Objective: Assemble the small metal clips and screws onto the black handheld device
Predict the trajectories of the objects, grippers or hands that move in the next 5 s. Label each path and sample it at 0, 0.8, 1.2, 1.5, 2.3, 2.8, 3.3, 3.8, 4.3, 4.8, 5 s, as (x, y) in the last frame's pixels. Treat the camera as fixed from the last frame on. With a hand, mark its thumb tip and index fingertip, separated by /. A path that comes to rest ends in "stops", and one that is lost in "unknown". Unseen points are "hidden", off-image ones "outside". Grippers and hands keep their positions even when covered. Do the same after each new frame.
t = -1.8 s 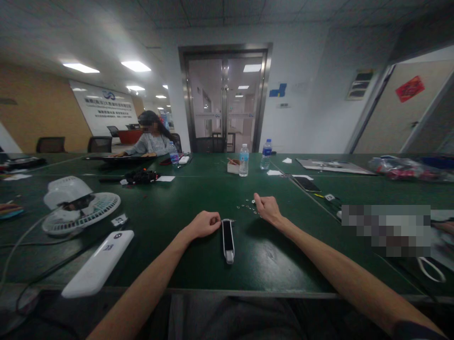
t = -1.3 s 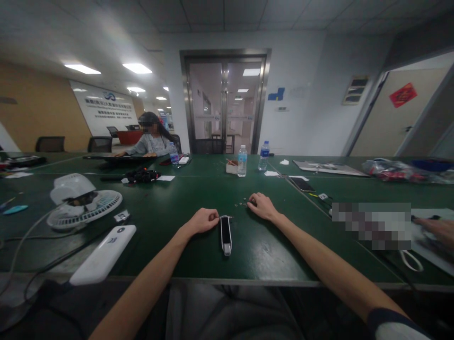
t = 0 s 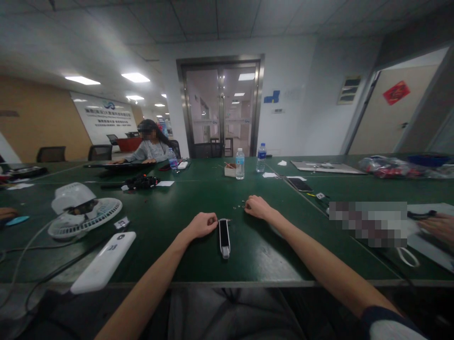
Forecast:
right hand: (247, 209)/(248, 210) (233, 219)/(234, 221) (234, 220)/(234, 222) (235, 224)/(235, 224) (234, 222)/(234, 222) (232, 222)/(231, 221) (233, 224)/(232, 223) (234, 223)/(232, 221) (230, 222)/(228, 221) stops

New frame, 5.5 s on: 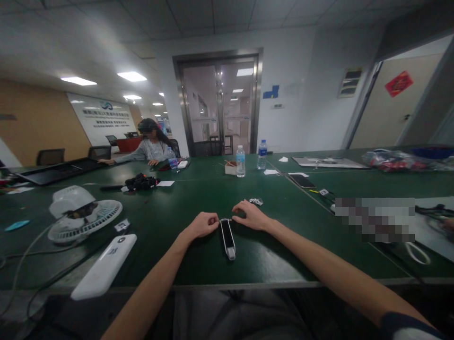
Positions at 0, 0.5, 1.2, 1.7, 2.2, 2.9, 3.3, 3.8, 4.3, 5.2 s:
right hand: (234, 217)/(233, 213) (258, 205)/(257, 207) (254, 206)/(250, 206) (254, 206)/(252, 206) (253, 209)/(253, 212) (260, 207)/(260, 210) (261, 213)/(259, 213) (261, 214)/(259, 214) (262, 215)/(261, 215) (258, 214)/(258, 214)

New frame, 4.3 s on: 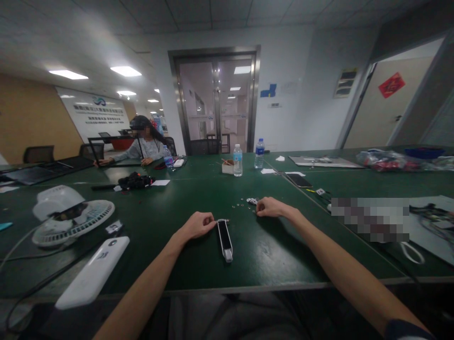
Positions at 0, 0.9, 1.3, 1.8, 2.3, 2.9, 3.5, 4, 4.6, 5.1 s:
right hand: (259, 215)/(258, 215) (256, 214)/(255, 214) (255, 208)/(254, 205) (255, 211)/(252, 209) (255, 213)/(254, 212) (247, 207)/(247, 207) (248, 206)/(247, 205) (252, 207)/(249, 208) (252, 209)/(249, 209) (255, 212)/(253, 212)

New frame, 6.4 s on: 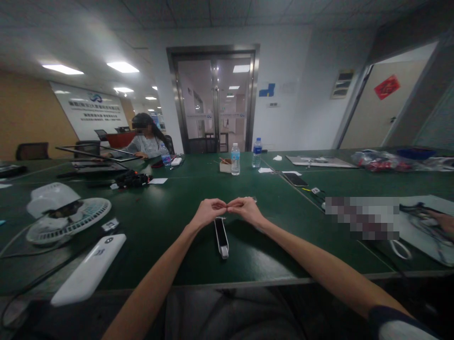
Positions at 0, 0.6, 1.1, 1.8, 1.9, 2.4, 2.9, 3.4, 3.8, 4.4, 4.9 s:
right hand: (227, 210)/(227, 208) (227, 206)/(227, 206) (225, 207)/(227, 206) (226, 209)/(224, 211) (226, 209)/(224, 212) (243, 203)/(241, 204) (251, 209)/(248, 209) (247, 210)/(250, 212) (232, 201)/(231, 205) (226, 205)/(226, 208) (226, 206)/(227, 207)

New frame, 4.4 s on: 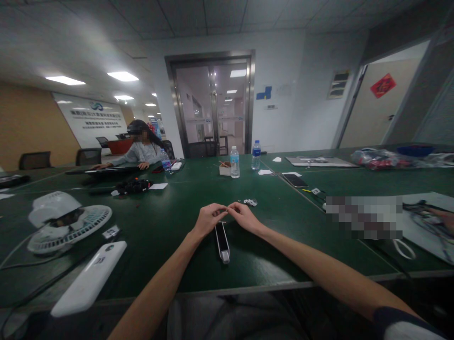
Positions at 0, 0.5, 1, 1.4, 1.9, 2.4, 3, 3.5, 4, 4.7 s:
tiny metal screw: (227, 209) (227, 209) (217, 217) (208, 223) (211, 223) (212, 223) hidden hidden hidden hidden
left hand: (227, 212)/(227, 209) (227, 212)/(227, 209) (221, 214)/(222, 211) (207, 224)/(207, 221) (211, 226)/(210, 223) (212, 226)/(211, 223) (212, 224)/(211, 224) (212, 223)/(212, 223) (213, 225)/(211, 223) (215, 226)/(215, 221)
right hand: (227, 209)/(226, 211) (227, 209)/(227, 210) (227, 214)/(228, 215) (227, 222)/(226, 223) stops

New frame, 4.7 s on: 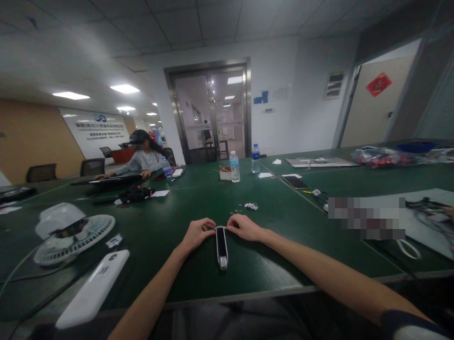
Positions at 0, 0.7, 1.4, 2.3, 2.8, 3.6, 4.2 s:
small flat metal clip: hidden hidden hidden (217, 224) (207, 229) (213, 236) (210, 232)
left hand: (217, 232)/(217, 227) (211, 231)/(212, 230) (215, 234)/(214, 236) (219, 221)/(218, 223) (210, 224)/(210, 222) (213, 229)/(211, 226) (215, 235)/(214, 234)
right hand: (228, 228)/(229, 229) (250, 209)/(252, 203) (249, 208)/(251, 206) (213, 233)/(212, 221) (226, 223)/(223, 218) (233, 229)/(231, 232) (248, 208)/(251, 205)

